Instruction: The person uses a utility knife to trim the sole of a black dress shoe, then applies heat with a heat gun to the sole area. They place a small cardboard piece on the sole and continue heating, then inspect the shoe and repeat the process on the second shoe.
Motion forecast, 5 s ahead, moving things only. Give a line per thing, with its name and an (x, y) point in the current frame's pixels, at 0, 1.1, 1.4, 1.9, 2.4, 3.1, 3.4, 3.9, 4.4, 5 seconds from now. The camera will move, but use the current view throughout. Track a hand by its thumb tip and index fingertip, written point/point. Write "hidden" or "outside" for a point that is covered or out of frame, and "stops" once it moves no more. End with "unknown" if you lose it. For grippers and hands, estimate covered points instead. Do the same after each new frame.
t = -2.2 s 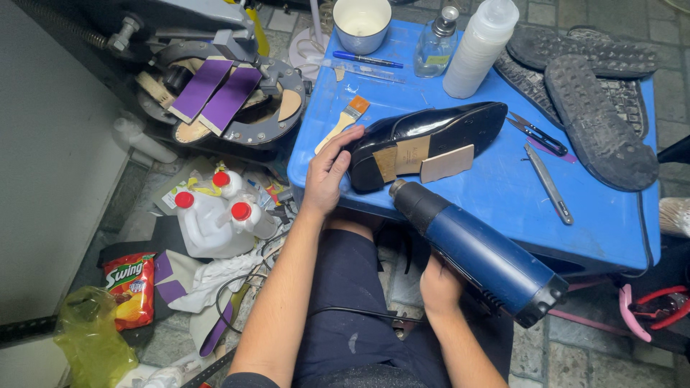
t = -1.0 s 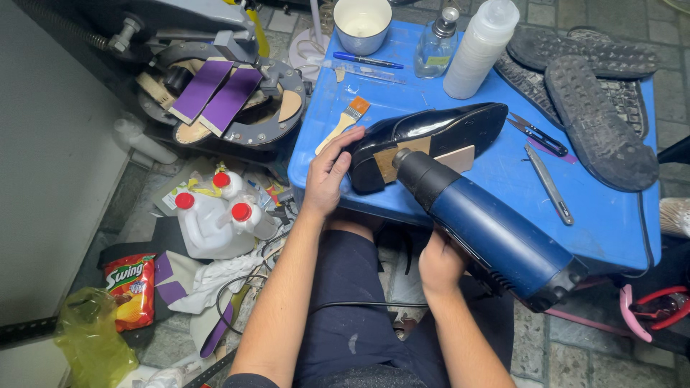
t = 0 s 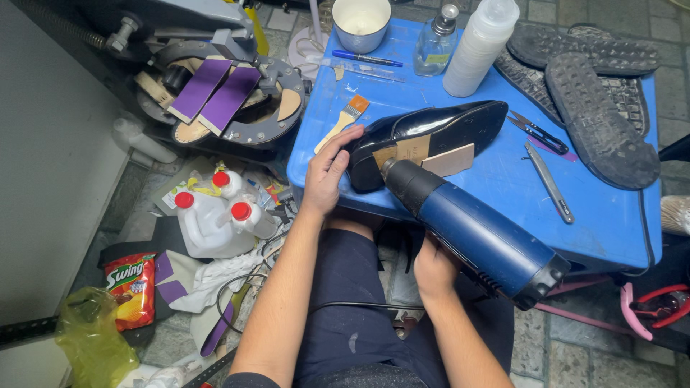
blue heat gun: (475, 233) (480, 253) (483, 252) (484, 254) (484, 253) (479, 240) (478, 232) (490, 229) (534, 267) (559, 263)
left hand: (347, 151)/(360, 133) (352, 153)/(361, 131) (394, 177)/(386, 144) (391, 165)/(387, 144) (335, 151)/(343, 131) (330, 159)/(339, 141) (333, 160)/(344, 143) (335, 159)/(344, 142) (458, 288)/(467, 281) (481, 284)/(482, 301)
right hand: (428, 229)/(424, 223) (436, 250)/(433, 243) (439, 249)/(437, 241) (442, 249)/(439, 241) (441, 248)/(437, 239) (432, 235)/(430, 226) (430, 228)/(429, 220) (441, 224)/(439, 215) (481, 258)/(471, 256) (538, 356)/(540, 347)

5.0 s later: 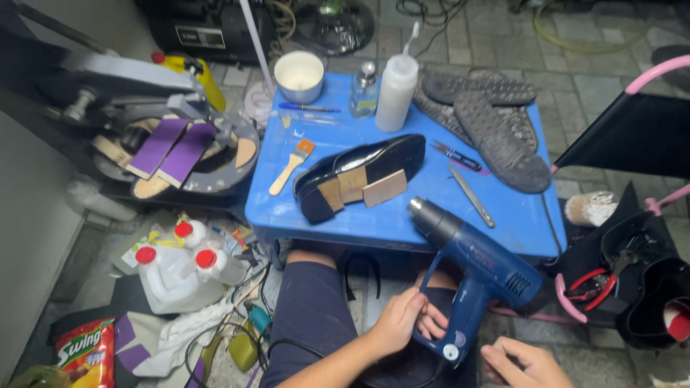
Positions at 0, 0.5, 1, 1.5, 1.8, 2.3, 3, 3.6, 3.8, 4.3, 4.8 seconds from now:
blue heat gun: (477, 264) (483, 262) (464, 249) (477, 265) (472, 261) (445, 258) (479, 264) (485, 248) (487, 248) (495, 248) (495, 248)
left hand: (419, 293)/(424, 309) (424, 295)/(433, 309) (417, 273)/(429, 271) (427, 284)/(436, 283) (419, 282)/(430, 278) (398, 279)/(412, 278) (401, 267)/(418, 242) (370, 254)/(391, 246) (369, 265)/(374, 256) (429, 302)/(433, 294) (374, 261)/(372, 245)
right hand: (484, 354)/(486, 345) (471, 295)/(466, 280) (426, 331)/(438, 289) (415, 265)/(417, 237) (409, 264)/(405, 239) (382, 264)/(378, 242) (474, 320)/(495, 309) (480, 285)/(471, 271) (487, 283)/(471, 272) (456, 299)/(459, 294) (452, 292)/(457, 277)

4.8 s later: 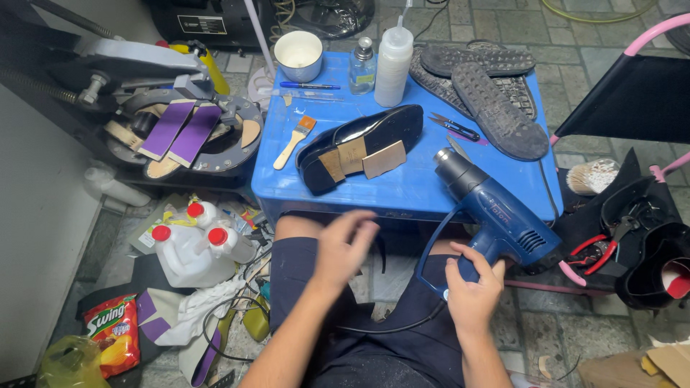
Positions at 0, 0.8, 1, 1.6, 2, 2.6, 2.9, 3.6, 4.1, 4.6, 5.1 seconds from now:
blue heat gun: (494, 216) (456, 215) (446, 217) (453, 224) (469, 217) (459, 210) (449, 211) (450, 225) (467, 222) (463, 210) (438, 214)
left hand: (373, 228)/(372, 214) (321, 186)/(316, 159) unknown
right hand: (451, 260)/(456, 245) (427, 264)/(425, 258) (419, 268)/(419, 262) (424, 277)/(424, 272) (434, 267)/(435, 262) (424, 260)/(424, 254) (420, 264)/(420, 260) (424, 280)/(424, 274) (434, 270)/(434, 266) (429, 263)/(429, 258) (414, 268)/(413, 263)

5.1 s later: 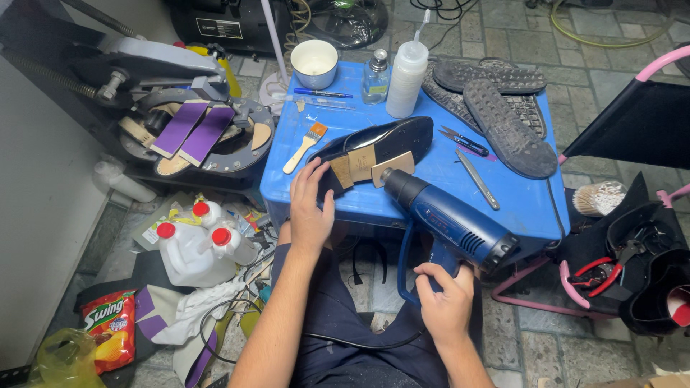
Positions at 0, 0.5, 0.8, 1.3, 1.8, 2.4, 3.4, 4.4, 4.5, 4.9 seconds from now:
blue heat gun: (447, 222) (454, 231) (469, 231) (475, 220) (446, 219) (452, 230) (395, 224) (229, 308) (234, 310) (243, 317)
left hand: (330, 194)/(325, 164) (332, 193)/(326, 164) (331, 193)/(326, 164) (331, 193)/(326, 163) (329, 193)/(325, 165) (327, 192)/(324, 160) (371, 244)/(375, 241) (211, 308)/(219, 320) (218, 307)/(224, 320) (227, 313)/(220, 325)
right hand: (422, 274)/(420, 270) (427, 285)/(426, 279) (437, 279)/(437, 275) (439, 267)/(439, 263) (422, 272)/(421, 268) (424, 282)/(424, 277) (395, 265)/(428, 260) (400, 193)/(422, 178) (400, 190)/(426, 174) (406, 191)/(415, 179)

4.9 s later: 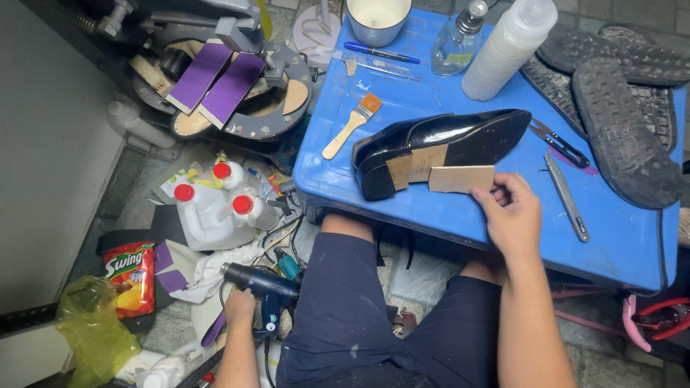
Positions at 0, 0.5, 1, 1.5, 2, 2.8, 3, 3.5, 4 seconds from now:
blue heat gun: (267, 288) (295, 270) stops
black dress shoe: (440, 148) (440, 148) (446, 146) (454, 186) stops
small tan cardboard piece: (461, 179) (515, 213) (508, 215) (441, 207) (430, 202) stops
left hand: (251, 283)/(245, 291) (351, 243)/(331, 229) (395, 195)/(391, 142) (404, 233)/(403, 173) (400, 237)/(401, 167) stops
right hand: (475, 192)/(489, 178) (545, 228)/(537, 223) (523, 218)/(524, 205) (458, 209)/(461, 199) (447, 204)/(451, 195) (441, 204)/(447, 192) (438, 205)/(444, 192) (434, 203)/(444, 194) (424, 211)/(437, 206)

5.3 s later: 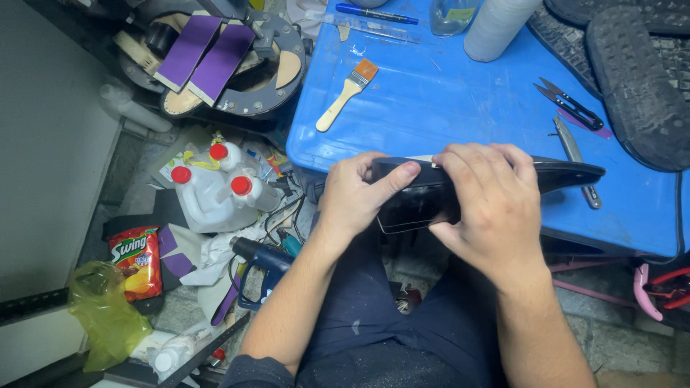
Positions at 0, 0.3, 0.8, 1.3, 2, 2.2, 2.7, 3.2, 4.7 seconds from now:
black dress shoe: (464, 189) (457, 198) (466, 170) (476, 164) (474, 158) (475, 165) (498, 150) (507, 136) (532, 169)
small tan cardboard piece: (425, 160) (425, 173) (442, 170) (434, 181) (430, 174) (435, 186) (504, 210) (535, 195) (470, 204)
left hand: (415, 171)/(405, 167) (427, 189)/(409, 170) (410, 218)/(401, 129) (419, 184)/(404, 148) (424, 180)/(403, 140) (431, 200)/(405, 149) (460, 260)/(460, 224) (446, 242)/(425, 198) (502, 267)/(474, 195)
right hand: (438, 216)/(442, 164) (445, 204)/(442, 172) (423, 233)/(439, 185) (435, 230)/(439, 215) (399, 230)/(437, 184) (434, 230)/(452, 205) (465, 234)/(488, 198) (496, 236)/(518, 188) (534, 218)/(506, 194)

